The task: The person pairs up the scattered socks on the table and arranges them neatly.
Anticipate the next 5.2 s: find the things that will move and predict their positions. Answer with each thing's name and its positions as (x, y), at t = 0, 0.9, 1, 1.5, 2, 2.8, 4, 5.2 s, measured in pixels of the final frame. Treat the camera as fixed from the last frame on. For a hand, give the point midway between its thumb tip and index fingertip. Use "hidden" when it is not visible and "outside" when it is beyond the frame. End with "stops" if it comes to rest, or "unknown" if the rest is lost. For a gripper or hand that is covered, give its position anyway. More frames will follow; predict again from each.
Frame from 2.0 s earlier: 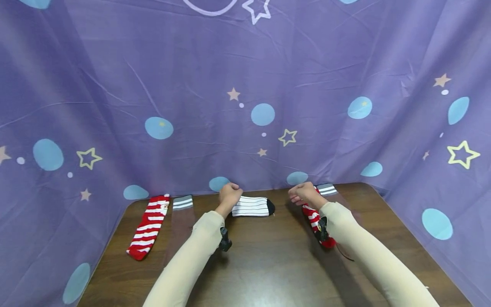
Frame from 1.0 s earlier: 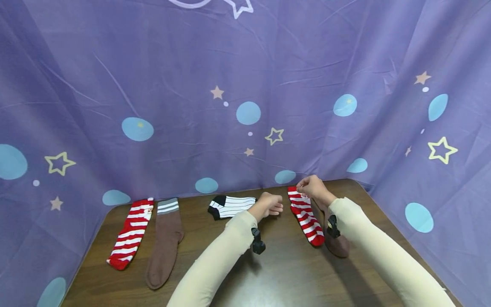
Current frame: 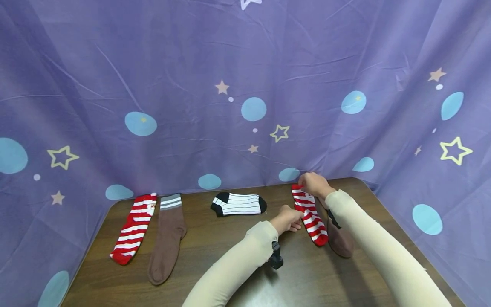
red and white striped sock: (310, 216) (310, 215) (311, 215) (305, 216) (296, 210) (284, 189) (261, 186) (249, 189)
left hand: (295, 218) (300, 221) (300, 222) (297, 219) (286, 215) (266, 196) (229, 190) (213, 195)
right hand: (296, 188) (291, 192) (292, 193) (295, 193) (293, 183) (295, 174) (284, 176) (271, 180)

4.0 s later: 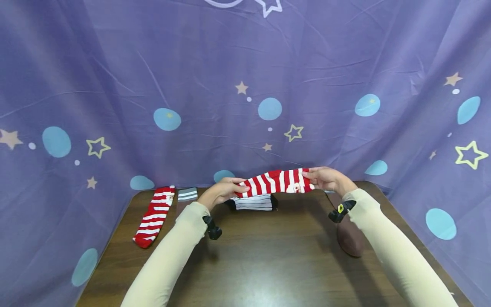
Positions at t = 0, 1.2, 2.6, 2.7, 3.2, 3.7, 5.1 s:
red and white striped sock: (274, 182) (263, 185) (255, 194) (255, 195) (255, 204) (256, 209) (256, 218)
left hand: (243, 185) (228, 189) (218, 193) (218, 195) (218, 205) (220, 210) (220, 218)
right hand: (296, 174) (284, 178) (277, 189) (278, 190) (277, 198) (278, 201) (277, 208)

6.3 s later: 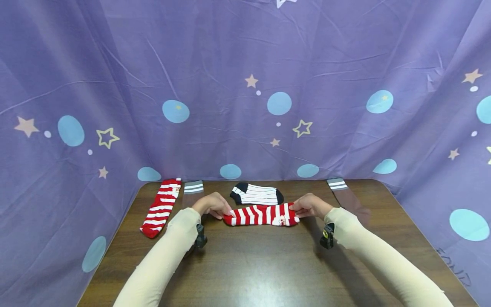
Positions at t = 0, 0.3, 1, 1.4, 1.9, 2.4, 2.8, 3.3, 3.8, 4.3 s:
left hand: (224, 214) (224, 212) (225, 209) (225, 211) (225, 217) (226, 217) (226, 216) (225, 214) (221, 210) (206, 199)
right hand: (284, 209) (284, 207) (284, 204) (285, 206) (283, 208) (283, 209) (282, 209) (282, 207) (282, 205) (278, 195)

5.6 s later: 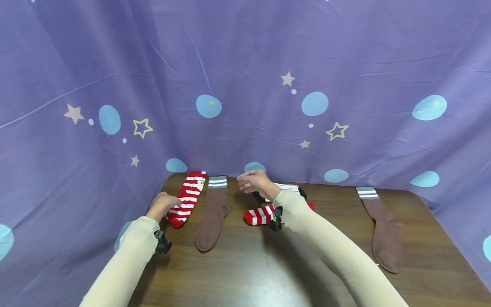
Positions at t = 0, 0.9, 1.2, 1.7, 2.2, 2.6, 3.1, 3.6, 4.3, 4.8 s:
red and white striped sock: (188, 199) (194, 198) (199, 203) (208, 207) (222, 186) (234, 187) (245, 189) (253, 192) (259, 189) (263, 187)
left hand: (169, 206) (186, 202) (193, 203) (199, 213) (203, 195) (211, 192) (219, 189) (225, 195) (229, 192) (231, 189)
right hand: (233, 180) (199, 202) (200, 194) (209, 188) (232, 171) (249, 173) (266, 177) (273, 182) (282, 179) (286, 181)

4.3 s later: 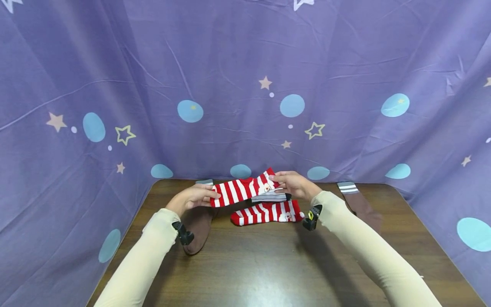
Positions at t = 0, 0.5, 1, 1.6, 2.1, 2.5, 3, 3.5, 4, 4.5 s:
red and white striped sock: (245, 189) (248, 188) (250, 189) (251, 188) (255, 189) (261, 191) (265, 193) (266, 195) (267, 201) (268, 208)
left hand: (214, 194) (217, 192) (217, 189) (216, 190) (219, 191) (224, 193) (228, 194) (230, 194) (232, 201) (232, 211)
right hand: (266, 178) (269, 180) (272, 181) (274, 180) (277, 182) (283, 183) (287, 186) (287, 187) (289, 193) (288, 198)

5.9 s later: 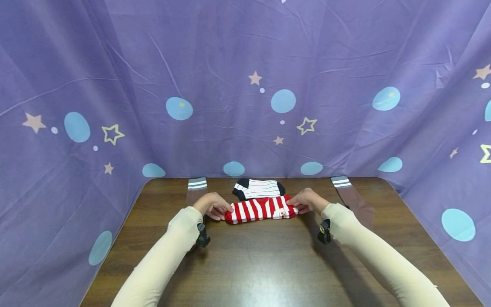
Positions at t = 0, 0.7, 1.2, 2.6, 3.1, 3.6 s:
left hand: (225, 212) (226, 203) stops

